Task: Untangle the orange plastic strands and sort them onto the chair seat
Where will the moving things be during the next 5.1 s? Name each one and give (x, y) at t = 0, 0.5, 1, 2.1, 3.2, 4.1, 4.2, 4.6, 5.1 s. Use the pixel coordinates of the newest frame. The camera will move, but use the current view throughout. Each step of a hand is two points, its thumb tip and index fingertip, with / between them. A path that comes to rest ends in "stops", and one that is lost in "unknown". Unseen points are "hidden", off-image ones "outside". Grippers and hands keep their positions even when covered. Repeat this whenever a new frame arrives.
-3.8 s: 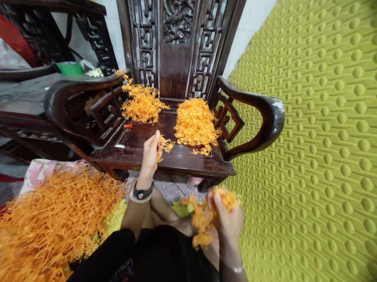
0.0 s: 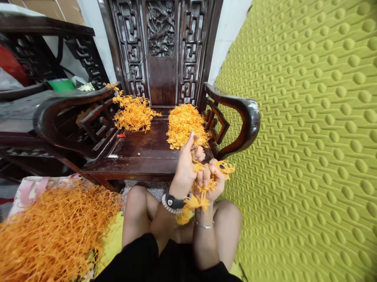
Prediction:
tangled bunch of orange plastic strands: (203, 188) (218, 195) (272, 225) (218, 203) (282, 228) (219, 215) (215, 214) (183, 217) (162, 211)
left hand: (194, 129)/(198, 143) (220, 183)/(204, 183) (186, 161)/(184, 167) (199, 128)/(197, 119) (197, 185)/(186, 194) (201, 131)/(192, 120) (207, 139)/(208, 138) (132, 169)/(142, 172) (79, 191)/(77, 182)
right hand: (215, 164)/(213, 172) (228, 173)/(221, 183) (301, 193)/(273, 185) (224, 176)/(223, 182) (351, 229)/(328, 224) (230, 185)/(225, 181) (224, 182)/(218, 181) (184, 184)/(177, 178) (174, 183)/(169, 181)

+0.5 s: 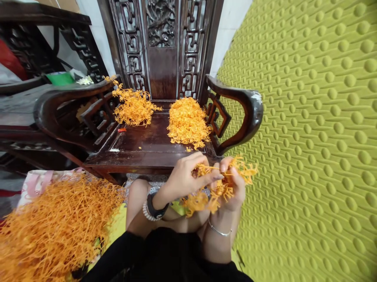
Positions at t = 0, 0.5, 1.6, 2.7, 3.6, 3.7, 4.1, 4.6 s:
tangled bunch of orange plastic strands: (219, 185) (272, 212) (219, 192) (281, 217) (219, 204) (215, 203) (184, 206) (164, 200)
left hand: (221, 173)/(205, 173) (187, 153)/(185, 159) (201, 120)/(199, 112) (199, 175)/(187, 184) (203, 124)/(194, 112) (209, 130)/(210, 130) (134, 161)/(144, 164) (83, 182)/(81, 174)
right hand: (230, 163)/(222, 173) (303, 181)/(275, 174) (225, 166)/(224, 173) (351, 217)/(328, 212) (231, 175)/(226, 172) (225, 173)/(219, 172) (185, 175)/(179, 169) (176, 174)/(171, 172)

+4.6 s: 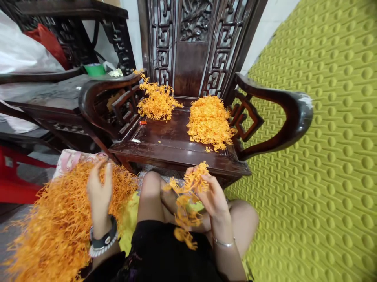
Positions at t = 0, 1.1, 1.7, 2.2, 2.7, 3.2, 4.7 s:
tangled bunch of orange plastic strands: (187, 197) (168, 174) (181, 183) (193, 195) (207, 197) (188, 231) (264, 213)
left hand: (112, 166)/(110, 159) (154, 159)/(155, 169) (184, 198)/(195, 197) (191, 254)/(184, 187) (207, 240)/(204, 215) (202, 207)/(199, 213) (199, 141)/(186, 145)
right hand: (201, 173)/(195, 171) (204, 199)/(198, 192) (193, 188)/(188, 178) (195, 182)/(201, 177) (227, 182)/(227, 189) (311, 232)/(328, 223) (270, 196)/(272, 212)

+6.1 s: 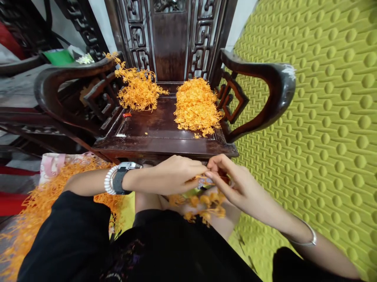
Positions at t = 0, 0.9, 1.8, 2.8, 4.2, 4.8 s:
tangled bunch of orange plastic strands: (200, 202) (196, 208) (231, 176) (217, 190) (266, 169) (207, 201)
left hand: (202, 177)/(202, 180) (190, 207)/(179, 207) (202, 103)/(204, 100) (224, 165)/(216, 180) (250, 120)/(239, 135) (241, 179)/(233, 184)
right hand: (207, 175)/(208, 172) (193, 197)/(204, 202) (256, 143)/(253, 160) (225, 156)/(224, 150) (311, 132)/(305, 133) (236, 149)/(228, 146)

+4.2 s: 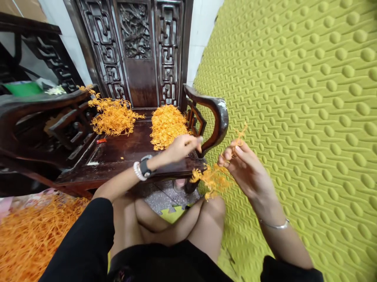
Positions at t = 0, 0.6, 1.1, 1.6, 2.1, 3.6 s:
tangled bunch of orange plastic strands: (215, 176) (177, 216) (173, 178) (160, 192) (159, 192) (196, 167)
left hand: (202, 138)/(200, 150) (201, 188)/(197, 194) (177, 168)/(179, 169) (151, 174)/(163, 170) (151, 170)/(154, 161) (172, 114)/(170, 121)
right hand: (233, 146)/(232, 146) (195, 163)/(191, 160) (180, 184)/(178, 159) (161, 171)/(175, 184) (155, 177)/(171, 188) (200, 168)/(196, 180)

